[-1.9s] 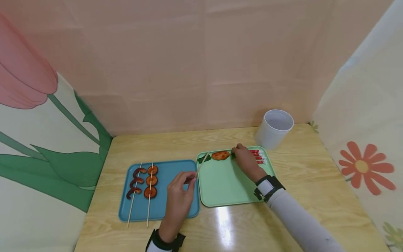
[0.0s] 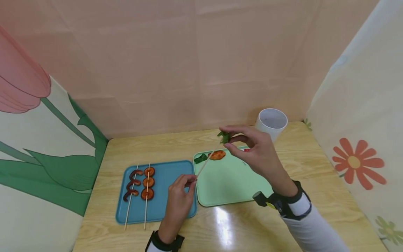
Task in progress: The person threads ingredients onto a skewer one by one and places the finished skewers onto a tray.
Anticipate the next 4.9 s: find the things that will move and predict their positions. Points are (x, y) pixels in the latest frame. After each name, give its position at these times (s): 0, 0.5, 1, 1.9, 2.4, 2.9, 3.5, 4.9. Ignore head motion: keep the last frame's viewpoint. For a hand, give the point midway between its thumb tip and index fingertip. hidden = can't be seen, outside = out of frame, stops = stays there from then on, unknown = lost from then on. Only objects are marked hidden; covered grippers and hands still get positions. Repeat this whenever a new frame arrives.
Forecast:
wooden skewer: (205, 164) (205, 163) (206, 162) (207, 161) (207, 162) (205, 164) (202, 165) (192, 165)
green pepper piece: (224, 137) (225, 140) (226, 138) (228, 135) (225, 139) (220, 143) (218, 146) (188, 179)
left hand: (207, 180) (206, 180) (206, 181) (206, 180) (207, 181) (208, 185) (202, 184) (196, 182)
right hand: (235, 139) (237, 142) (239, 141) (240, 138) (235, 141) (230, 145) (226, 147) (225, 160)

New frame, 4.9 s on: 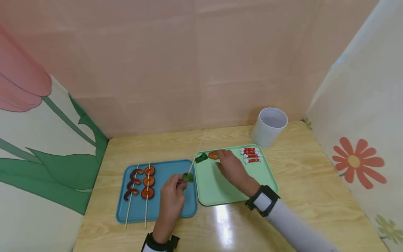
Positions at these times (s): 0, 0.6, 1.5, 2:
wooden skewer: (192, 164) (194, 161) (208, 159) (210, 158)
green pepper piece: (188, 178) (188, 180) (198, 182) (199, 182)
orange chicken wing: (214, 155) (212, 154) (222, 132) (230, 122)
left hand: (196, 181) (196, 184) (206, 187) (208, 186)
right hand: (225, 159) (227, 155) (232, 132) (240, 122)

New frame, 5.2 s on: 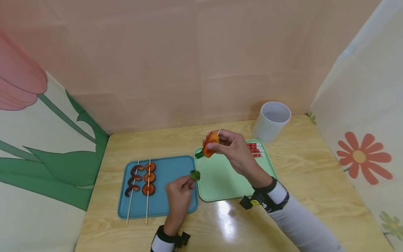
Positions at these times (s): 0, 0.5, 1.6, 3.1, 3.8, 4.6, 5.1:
wooden skewer: (203, 159) (208, 152) (202, 156) (201, 159) (203, 145) (180, 152) (188, 158)
green pepper piece: (195, 175) (199, 168) (194, 171) (193, 176) (191, 166) (173, 174) (180, 178)
orange chicken wing: (210, 143) (217, 133) (210, 139) (209, 142) (200, 149) (178, 157) (185, 163)
green pepper piece: (200, 155) (200, 155) (200, 155) (200, 155) (200, 155) (201, 156) (208, 149)
left hand: (203, 179) (208, 175) (205, 175) (203, 182) (202, 172) (182, 180) (189, 184)
right hand: (219, 141) (225, 130) (217, 136) (214, 142) (208, 146) (213, 155) (217, 150)

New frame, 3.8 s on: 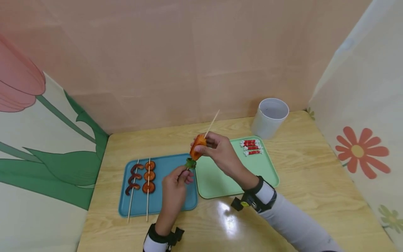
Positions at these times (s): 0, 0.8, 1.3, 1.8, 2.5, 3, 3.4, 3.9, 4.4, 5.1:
wooden skewer: (201, 143) (179, 150) (187, 156) (200, 159) (199, 157) (198, 157) (198, 158) (198, 158) (196, 158) (194, 159)
green pepper piece: (190, 164) (172, 172) (179, 176) (189, 180) (187, 179) (188, 179) (188, 180) (187, 179) (186, 180) (184, 180)
orange chicken wing: (198, 147) (177, 155) (184, 161) (195, 166) (194, 164) (194, 163) (194, 164) (194, 164) (193, 165) (190, 166)
green pepper piece: (199, 153) (200, 154) (207, 147) (215, 127) (214, 125) (212, 126) (210, 127) (211, 127) (207, 128) (204, 129)
left hand: (201, 169) (182, 178) (188, 182) (198, 186) (196, 184) (197, 184) (196, 185) (195, 184) stops
right hand: (206, 144) (212, 153) (216, 148) (228, 130) (227, 129) (224, 131) (223, 133) (224, 132) (223, 131) (221, 135)

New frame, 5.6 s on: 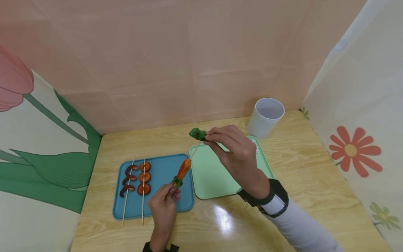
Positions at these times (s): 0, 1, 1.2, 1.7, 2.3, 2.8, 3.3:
wooden skewer: (188, 163) (190, 162) (190, 164) (192, 158) (161, 169) (158, 179) (157, 180)
green pepper piece: (178, 183) (180, 180) (180, 184) (184, 182) (158, 191) (156, 193) (154, 192)
orange chicken wing: (184, 169) (187, 165) (187, 168) (190, 165) (160, 174) (158, 179) (157, 179)
green pepper piece: (198, 134) (204, 134) (201, 139) (193, 149) (161, 158) (159, 166) (160, 166)
left hand: (185, 185) (186, 185) (187, 187) (192, 187) (170, 199) (169, 200) (166, 201)
right hand: (216, 141) (216, 136) (213, 140) (204, 149) (244, 148) (274, 121) (266, 108)

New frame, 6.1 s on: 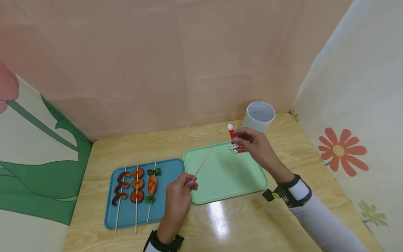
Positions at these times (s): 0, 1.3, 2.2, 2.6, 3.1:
wooden skewer: (205, 160) (213, 146) (201, 149) (201, 149) (207, 155)
red and white crab stick: (232, 134) (205, 155) (188, 174) (188, 174) (192, 179)
red and white crab stick: (241, 150) (241, 150) (238, 151) (240, 157) (232, 130)
right hand: (244, 139) (219, 159) (253, 151) (253, 155) (242, 137)

